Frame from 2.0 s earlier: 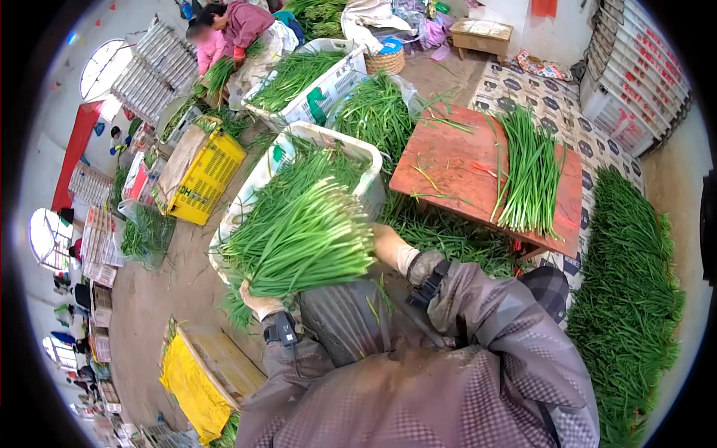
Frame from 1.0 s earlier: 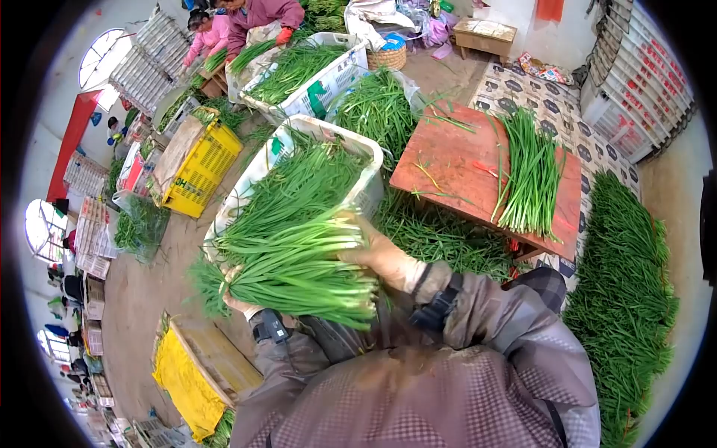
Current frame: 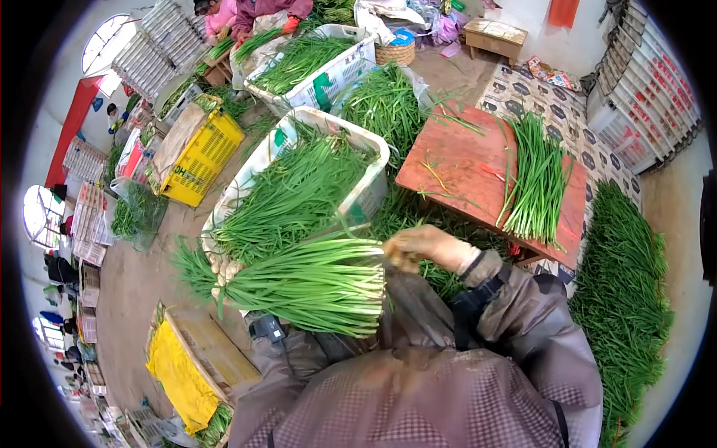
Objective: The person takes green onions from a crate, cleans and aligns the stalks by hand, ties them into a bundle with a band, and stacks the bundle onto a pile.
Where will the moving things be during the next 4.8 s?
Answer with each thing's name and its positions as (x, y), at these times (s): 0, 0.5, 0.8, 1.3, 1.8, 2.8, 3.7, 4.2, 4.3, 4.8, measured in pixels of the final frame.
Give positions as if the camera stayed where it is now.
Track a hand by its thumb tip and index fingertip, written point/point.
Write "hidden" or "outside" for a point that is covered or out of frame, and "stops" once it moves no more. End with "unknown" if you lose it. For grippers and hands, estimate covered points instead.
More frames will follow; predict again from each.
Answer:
bunch of green onions: (297, 284) (301, 289) (302, 289) (304, 287) (312, 286) (300, 286) (301, 268) (303, 256) (302, 252) (298, 242)
left hand: (214, 289)/(214, 269) (215, 288)/(214, 267) (215, 289)/(213, 270) (217, 287)/(214, 266) (227, 274)/(227, 253) (220, 282)/(219, 260) (221, 271)/(223, 257) (230, 270)/(234, 263) stops
right hand: (396, 241)/(385, 252) (351, 244)/(377, 249) (417, 255)/(422, 253) (355, 241)/(349, 233) (388, 245)/(389, 241) (419, 233)/(415, 237) (489, 173)/(467, 163) (375, 244)/(375, 249) (408, 207)/(406, 222) (412, 214)/(416, 234)

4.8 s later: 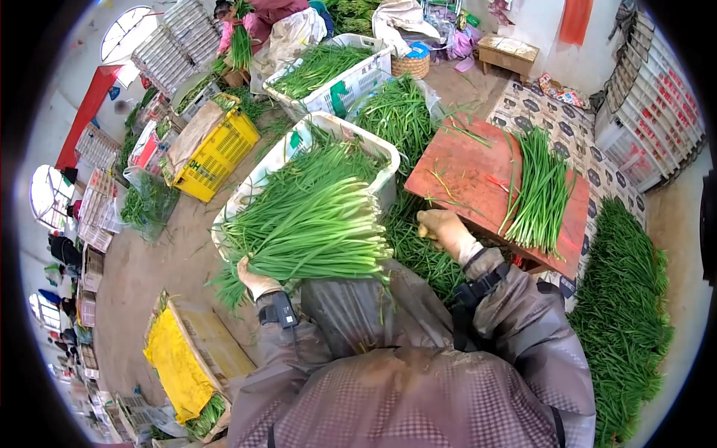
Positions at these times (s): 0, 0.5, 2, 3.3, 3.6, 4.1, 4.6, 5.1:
right hand: (418, 215)/(421, 234) (414, 225)/(412, 238) (393, 243)/(386, 236) (445, 231)/(445, 230) (407, 239)/(399, 230) (375, 239)/(375, 238) (349, 266)/(350, 266) (449, 252)/(450, 251)

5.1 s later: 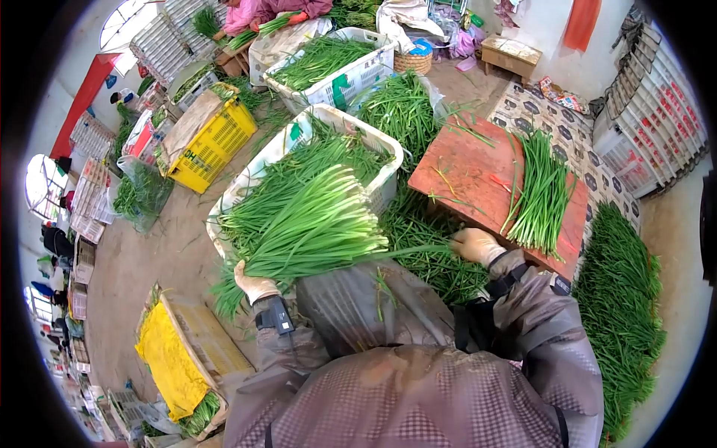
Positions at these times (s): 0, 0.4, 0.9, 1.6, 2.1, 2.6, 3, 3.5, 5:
right hand: (453, 250)/(454, 249) (387, 233)/(381, 224) (372, 248)/(377, 237) (387, 239)/(391, 237) (383, 249)/(383, 234) (375, 250)/(384, 238) (370, 248)/(376, 242) (479, 252)/(486, 249) (416, 226)/(420, 243)

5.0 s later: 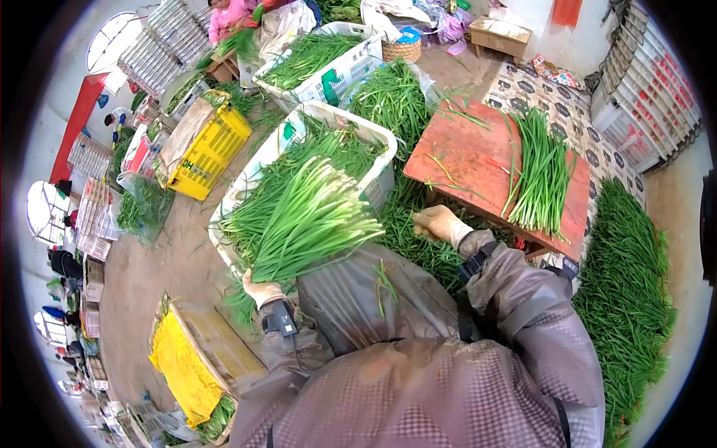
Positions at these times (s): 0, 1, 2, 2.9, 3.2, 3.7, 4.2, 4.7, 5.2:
bunch of green onions: (303, 226) (311, 231) (311, 231) (308, 233) (309, 233) (311, 230) (306, 253) (304, 260) (309, 264)
left hand: (247, 269)/(255, 256) (255, 264)/(268, 249) (254, 264)/(264, 252) (252, 266)/(261, 255) (254, 265)/(263, 253) (254, 264)/(261, 254) (239, 273)/(246, 260) (236, 277)/(238, 264) (238, 275)/(239, 260)
right hand: (413, 215)/(418, 232) (365, 259)/(353, 261) (365, 250)/(360, 244) (406, 216)/(405, 219) (362, 262)/(357, 249) (387, 233)/(377, 221) (393, 248)/(390, 248) (359, 266)/(349, 248) (405, 257)/(407, 255)

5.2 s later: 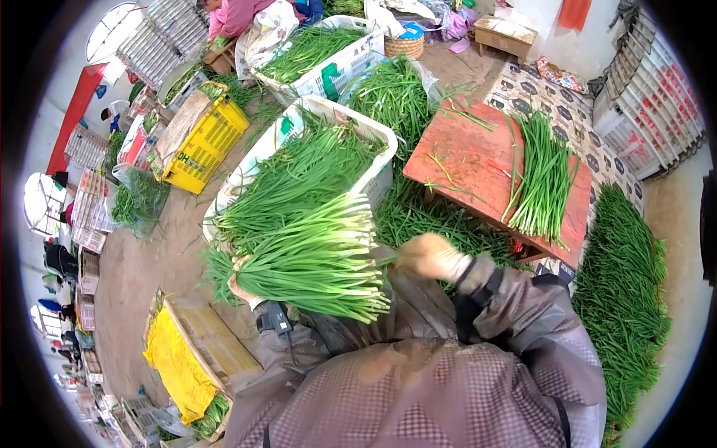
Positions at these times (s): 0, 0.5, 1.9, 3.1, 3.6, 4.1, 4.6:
bunch of green onions: (305, 264) (305, 265) (299, 265) (305, 282) stops
left hand: (232, 276)/(233, 260) (233, 276)/(233, 259) (228, 278)/(229, 263) (225, 279)/(225, 262) (224, 282)/(224, 264) (229, 276)/(226, 259) (224, 285)/(221, 270)
right hand: (403, 262)/(405, 260) (375, 257)/(376, 265) (366, 262)/(364, 253) (387, 280)/(389, 281) (384, 291)/(392, 280) (400, 275)/(404, 278) (387, 280)/(377, 269)

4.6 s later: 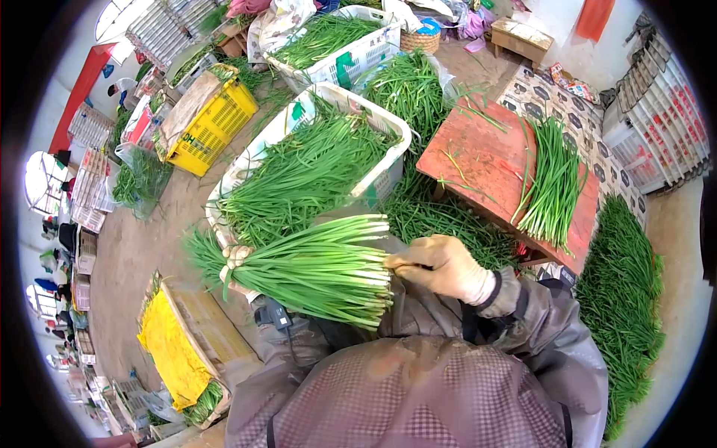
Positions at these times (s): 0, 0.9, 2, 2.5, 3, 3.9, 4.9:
bunch of green onions: (308, 270) (306, 272) (311, 268) (306, 268) (308, 265) (308, 260) (302, 228)
left hand: (228, 271)/(225, 255) (226, 268)/(224, 251) (226, 262)/(226, 247) (226, 264)/(226, 247) (232, 259)/(234, 245) (226, 253)/(230, 242) (213, 227)/(220, 223)
right hand: (404, 274)/(394, 262) (362, 261)/(367, 255) (458, 243)/(457, 230) (377, 292)/(381, 286) (363, 242)/(360, 236) (415, 204)/(407, 200) (451, 238)/(447, 223)

